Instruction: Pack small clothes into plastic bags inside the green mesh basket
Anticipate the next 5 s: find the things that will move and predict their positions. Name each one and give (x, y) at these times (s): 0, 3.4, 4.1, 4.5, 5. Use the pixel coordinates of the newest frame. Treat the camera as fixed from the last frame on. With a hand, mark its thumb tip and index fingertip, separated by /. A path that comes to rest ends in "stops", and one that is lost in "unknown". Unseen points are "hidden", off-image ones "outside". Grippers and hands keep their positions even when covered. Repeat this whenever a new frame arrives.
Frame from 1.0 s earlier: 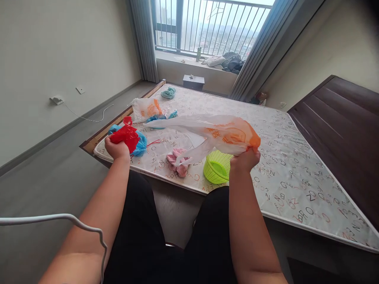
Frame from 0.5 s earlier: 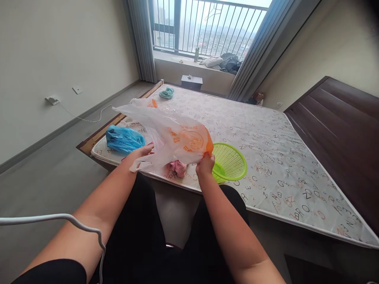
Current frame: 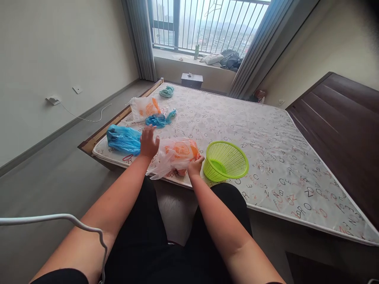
blue plastic bag with red drawstring: (124, 140) (130, 151) (166, 180) stops
left hand: (160, 137)/(155, 128) (147, 141)/(146, 143) (185, 187)/(185, 184) (188, 188)/(188, 188) (184, 192)/(183, 193)
right hand: (195, 158)/(198, 154) (232, 191)/(228, 191) (190, 186)/(192, 186) (194, 182)/(197, 174) (194, 180)/(199, 182)

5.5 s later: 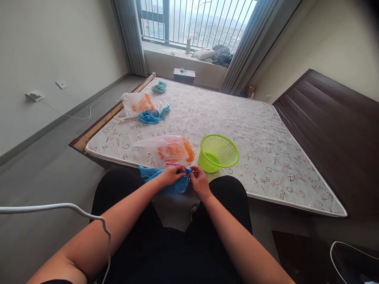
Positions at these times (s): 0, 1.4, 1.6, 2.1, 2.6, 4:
blue plastic bag with red drawstring: (170, 181) (184, 191) (181, 193) (177, 188) (179, 188) (174, 178)
right hand: (189, 172)/(190, 169) (184, 174)/(186, 174) (186, 173)/(187, 174) (191, 169)/(192, 171) (189, 171)/(192, 170) (183, 179)/(183, 180)

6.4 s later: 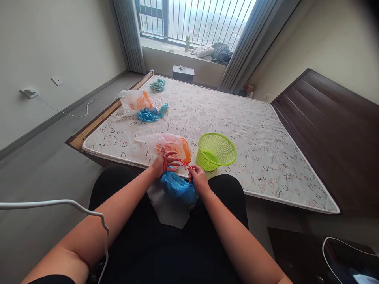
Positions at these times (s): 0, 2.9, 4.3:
blue plastic bag with red drawstring: (178, 186) (176, 178) (169, 187)

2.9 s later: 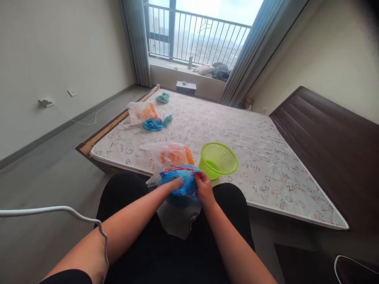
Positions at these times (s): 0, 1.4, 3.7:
blue plastic bag with red drawstring: (181, 185) (172, 194) hidden
crumpled black bundle: hidden (173, 163) (143, 154)

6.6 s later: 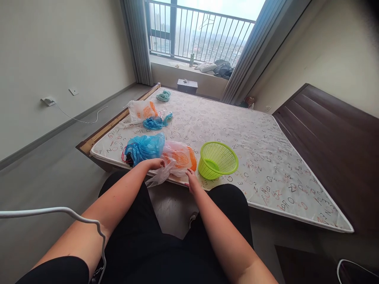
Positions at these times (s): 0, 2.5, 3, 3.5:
white plastic bag with orange print: (176, 159) (214, 170) (202, 160) (188, 158)
left hand: (164, 168)/(166, 167) (189, 163)/(191, 162) (166, 151)/(177, 155) (173, 149)/(170, 143)
right hand: (186, 172)/(187, 169) (241, 170)/(243, 168) (226, 167)/(229, 163) (204, 163)/(202, 164)

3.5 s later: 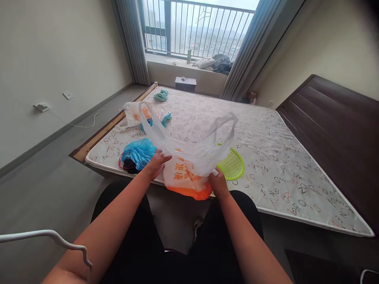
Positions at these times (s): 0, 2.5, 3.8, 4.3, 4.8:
white plastic bag with orange print: (188, 164) (189, 160) (220, 143) (217, 147) hidden
green mesh basket: (231, 164) (231, 164) (231, 164) (216, 170) (203, 176)
left hand: (172, 156)/(169, 148) (194, 152)/(194, 153) (190, 156)/(189, 155) (191, 160)/(189, 159) unknown
right hand: (207, 170)/(205, 170) (188, 178)/(185, 174) (215, 167)/(223, 162) unknown

